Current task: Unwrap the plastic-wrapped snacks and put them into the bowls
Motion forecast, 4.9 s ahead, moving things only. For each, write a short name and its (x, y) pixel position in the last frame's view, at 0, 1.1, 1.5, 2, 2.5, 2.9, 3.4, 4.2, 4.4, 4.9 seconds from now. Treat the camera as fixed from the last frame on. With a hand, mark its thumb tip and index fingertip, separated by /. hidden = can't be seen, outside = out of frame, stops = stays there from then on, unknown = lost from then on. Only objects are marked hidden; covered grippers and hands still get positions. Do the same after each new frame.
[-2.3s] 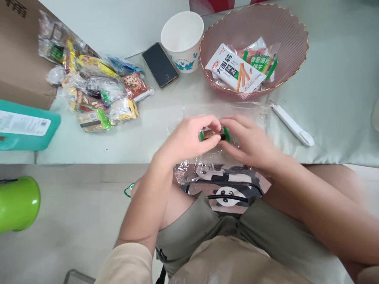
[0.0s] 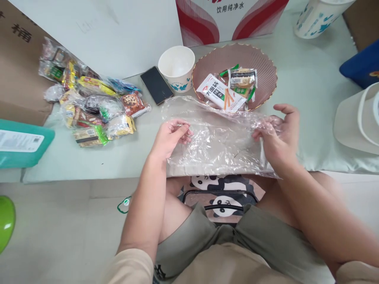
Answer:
clear plastic wrap sheet: (222, 140) (224, 149) (213, 147) (217, 173) (219, 135) (221, 135) (225, 144) (220, 145) stops
left hand: (195, 127)/(187, 127) (161, 115)/(169, 124) (176, 140)/(180, 118) (193, 152)/(210, 132) (191, 126)/(204, 120) (226, 145)/(223, 134) (214, 142)/(214, 135) (204, 134)/(201, 125) (204, 139)/(194, 113) (211, 136)/(210, 132)
right hand: (257, 124)/(271, 112) (280, 124)/(268, 135) (249, 155)/(248, 138) (208, 161)/(206, 143) (232, 130)/(239, 133) (237, 124)/(243, 129) (231, 130)/(232, 130) (236, 131)/(237, 124) (229, 141)/(241, 121) (227, 141)/(227, 146)

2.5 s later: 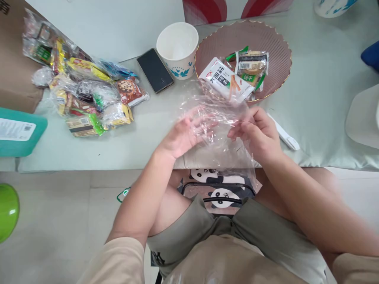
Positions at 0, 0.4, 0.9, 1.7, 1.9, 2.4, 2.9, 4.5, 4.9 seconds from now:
clear plastic wrap sheet: (222, 126) (223, 127) (227, 136) (222, 137) (219, 134) (220, 137) (220, 135) (226, 137) (173, 24)
left hand: (192, 115)/(205, 110) (228, 137)/(225, 126) (215, 134)/(215, 127) (205, 125)/(202, 115) (204, 130)/(195, 103) (212, 128)/(212, 124) (198, 120)/(203, 128) (213, 142)/(219, 132) (180, 111)/(179, 105)
right hand: (236, 121)/(244, 125) (241, 115)/(247, 121) (234, 121)/(235, 122) (240, 122)/(241, 115) (231, 134)/(245, 112) (230, 133)/(229, 139) (245, 130)/(237, 136) (223, 142)/(232, 133) (190, 29)/(176, 30)

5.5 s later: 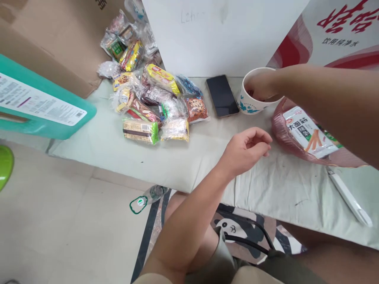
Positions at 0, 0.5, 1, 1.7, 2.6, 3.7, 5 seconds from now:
clear plastic wrap sheet: (197, 110) (195, 111) (222, 102) (293, 174) (275, 167) (279, 161) (276, 149)
bunch of brown and blue-white snack packets: (197, 109) (196, 111) (224, 100) (292, 173) (274, 166) (278, 161) (294, 179)
white utility knife: (349, 196) (349, 196) (349, 196) (350, 189) (294, 189) outside outside
left hand: (270, 146)/(268, 145) (272, 175)/(273, 175) (263, 169)/(263, 169) (306, 192)/(291, 164) (269, 167)/(265, 158) (276, 167)/(279, 166) (267, 153)/(258, 146)

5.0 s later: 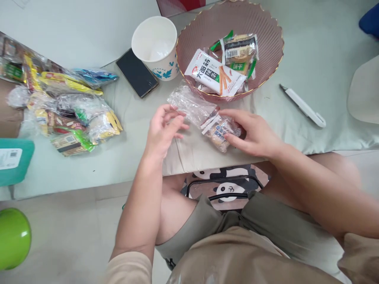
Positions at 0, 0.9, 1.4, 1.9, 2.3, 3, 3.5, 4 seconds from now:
clear plastic wrap sheet: (195, 109) (204, 124) (209, 128) (221, 130) (218, 145) (221, 152) (212, 138) (207, 138)
bunch of brown and blue-white snack packets: (220, 130) (211, 125) (212, 129) (218, 129) (220, 136) (219, 145) (217, 143) (215, 144)
left hand: (184, 117)/(177, 114) (167, 127)/(166, 123) (187, 128)/(189, 129) (185, 145)/(180, 151) (194, 172)/(197, 167) (196, 157)/(203, 141) (177, 117)/(181, 116) (179, 128)/(182, 122)
right hand: (225, 136)/(217, 118) (259, 119)/(252, 128) (230, 131)/(226, 128) (253, 138)/(248, 144) (246, 167)/(242, 169) (240, 160)/(236, 154) (234, 149)/(225, 131) (222, 158)/(206, 140)

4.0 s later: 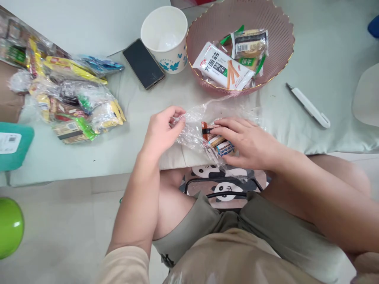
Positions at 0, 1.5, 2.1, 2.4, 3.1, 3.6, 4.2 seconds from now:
clear plastic wrap sheet: (210, 133) (208, 142) (214, 141) (218, 139) (226, 139) (227, 138) (229, 134)
bunch of brown and blue-white snack packets: (218, 139) (222, 141) (228, 144) (247, 120) (251, 63) (237, 63) (243, 60)
left hand: (183, 121)/(186, 116) (192, 164)/(191, 169) (204, 132)/(212, 123) (216, 128)/(220, 121) (225, 145)/(224, 129) (226, 145)/(225, 129) (222, 143)/(222, 124)
right hand: (225, 153)/(209, 135) (225, 154)/(219, 140) (229, 155)/(230, 150) (241, 140)/(256, 125) (248, 78)/(255, 41) (240, 84)/(229, 74) (265, 102)/(269, 105)

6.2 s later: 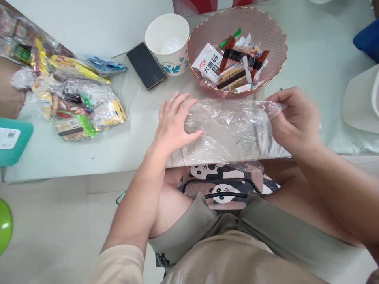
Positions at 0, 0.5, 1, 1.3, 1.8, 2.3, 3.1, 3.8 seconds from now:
clear plastic wrap sheet: (228, 130) (218, 122) (219, 128) (216, 122) (213, 128) (211, 125) (210, 114) (208, 116)
left hand: (199, 126)/(197, 103) (175, 94)/(182, 99) (178, 119)/(178, 107) (183, 118)/(172, 103) (166, 103)/(176, 108) (169, 97)/(170, 102) (180, 114)/(177, 110) (170, 108)/(161, 110)
right hand: (266, 105)/(264, 110) (242, 132)/(254, 101) (253, 116)/(267, 114) (256, 114)/(263, 113) (251, 118)/(260, 115) (249, 120)/(256, 117) (249, 124)/(259, 110) (246, 128)/(248, 113)

